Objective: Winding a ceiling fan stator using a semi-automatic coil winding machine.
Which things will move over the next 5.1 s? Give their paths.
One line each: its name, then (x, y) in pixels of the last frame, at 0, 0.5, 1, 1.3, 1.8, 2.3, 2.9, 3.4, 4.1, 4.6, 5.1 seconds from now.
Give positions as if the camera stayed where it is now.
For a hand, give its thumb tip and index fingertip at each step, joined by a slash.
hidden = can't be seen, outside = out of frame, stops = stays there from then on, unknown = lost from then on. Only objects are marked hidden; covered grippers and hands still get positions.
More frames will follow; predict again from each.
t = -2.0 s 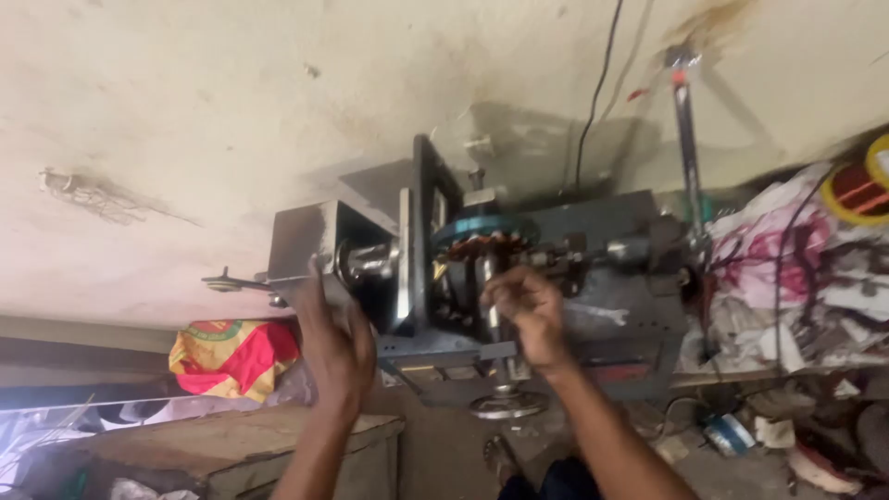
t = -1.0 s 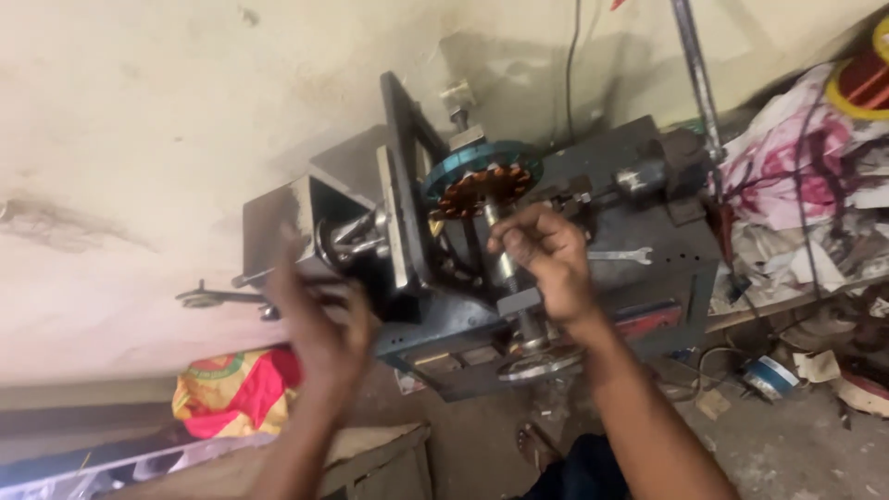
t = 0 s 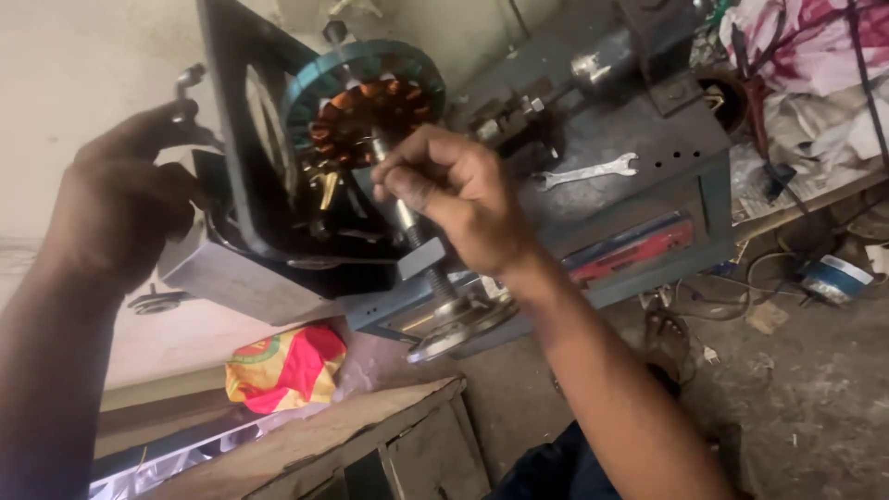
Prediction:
steel rotating winding arm: (199, 128) (198, 220) (227, 207) stops
left hand: (178, 181)/(203, 116) (262, 267)/(170, 208) (213, 285)/(154, 244) (365, 328)/(332, 268) (398, 381)/(403, 353) (530, 303)/(543, 310) (541, 300)/(544, 293) (541, 311)/(546, 310) (492, 398)/(498, 391) (481, 446)/(480, 425) (486, 455)/(477, 417)
right hand: (396, 179)/(389, 183) (396, 174)/(389, 174) (394, 170)/(387, 168) (393, 173)/(386, 174) (453, 171)/(466, 176) (455, 56)/(495, 53) (426, 50)/(459, 78) (376, 78)/(394, 77) (565, 310)/(568, 309) (546, 300)/(545, 297) (557, 304)/(556, 300)

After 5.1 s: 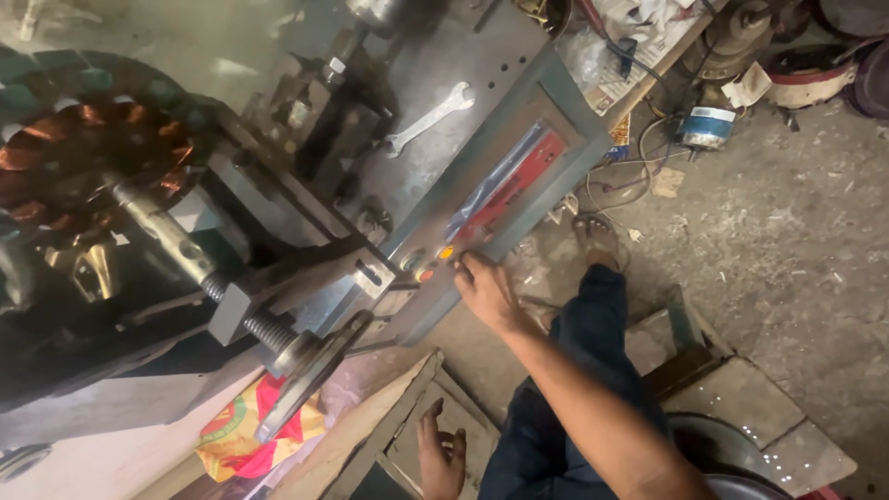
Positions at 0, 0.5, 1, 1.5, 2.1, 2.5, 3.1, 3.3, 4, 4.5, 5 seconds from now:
left hand: (461, 433)/(439, 401) (439, 455)/(419, 421) (439, 432)/(427, 397) (434, 439)/(422, 404) (431, 451)/(419, 419) (460, 411)/(450, 383) (33, 393)/outside outside (14, 325)/outside (392, 278)/(358, 249) (408, 237)/(374, 233)
right hand: (460, 267)/(459, 263) (479, 273)/(480, 267) (472, 280)/(478, 275) (471, 276)/(476, 270) (456, 291)/(461, 287) (564, 102)/(583, 90) outside outside outside outside outside

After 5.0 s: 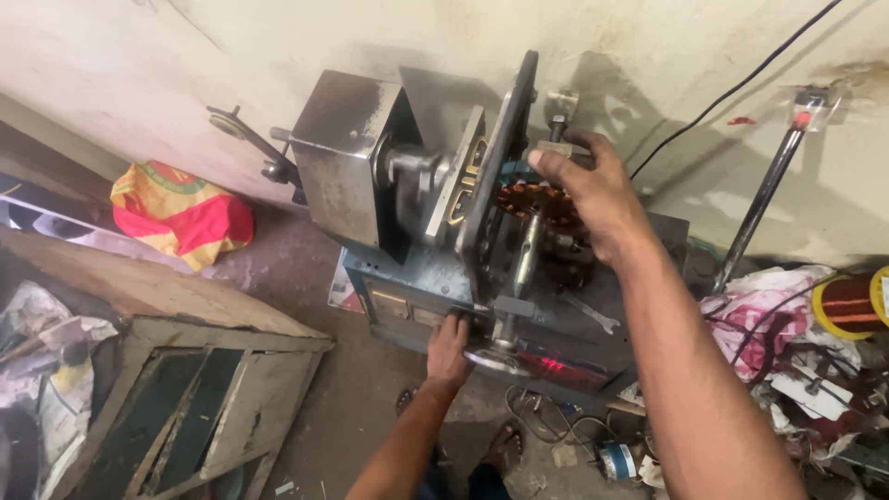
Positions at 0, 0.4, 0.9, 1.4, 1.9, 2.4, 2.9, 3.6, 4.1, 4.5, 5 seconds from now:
left hand: (479, 342)/(469, 317) (487, 356)/(469, 320) (483, 360)/(470, 320) (542, 385)/(519, 379) (546, 370)/(544, 363) (550, 371)/(548, 365) (547, 369)/(544, 368) stops

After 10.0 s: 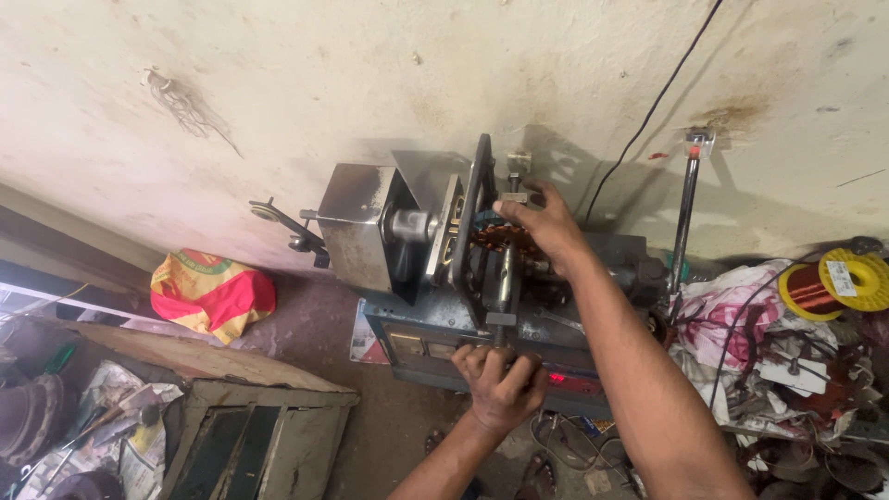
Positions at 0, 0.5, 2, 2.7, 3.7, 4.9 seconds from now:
left hand: (536, 366)/(533, 370) (537, 365)/(533, 370) (537, 366)/(532, 368) (537, 367)/(531, 368) (536, 369)/(528, 364) (389, 262)/(393, 238)
right hand: (496, 210)/(531, 182) (497, 209)/(532, 182) (496, 210)/(529, 184) (496, 209)/(528, 183) (511, 214)/(553, 187) (514, 292)/(514, 279)

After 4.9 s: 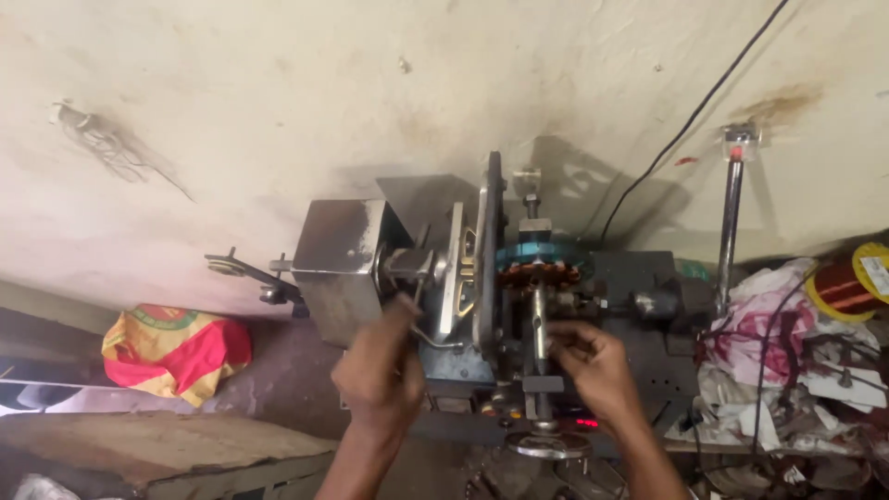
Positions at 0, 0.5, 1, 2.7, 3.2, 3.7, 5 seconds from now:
steel rotating winding arm: (411, 267) (439, 271) (423, 271) (414, 262) (414, 262) (414, 262) (397, 285)
long steel lever with red tip: (729, 233) (729, 233) (729, 233) (775, 386) (775, 303) (768, 290) (748, 221)
teal fan stator with copper coils: (542, 264) (542, 264) (542, 264) (557, 276) (554, 281) (553, 291) (546, 279)
left hand: (401, 332)/(407, 307) (405, 304)/(411, 292) (439, 324)/(461, 300) (571, 256)/(582, 243) (597, 272)/(591, 253) (590, 269)/(576, 266) (454, 292)/(435, 283)
right hand: (551, 346)/(548, 328) (526, 349)/(511, 327) (555, 322)/(529, 311) (818, 444)/(823, 447) (821, 300)/(821, 312) (796, 239)/(793, 236) (535, 319)/(518, 287)

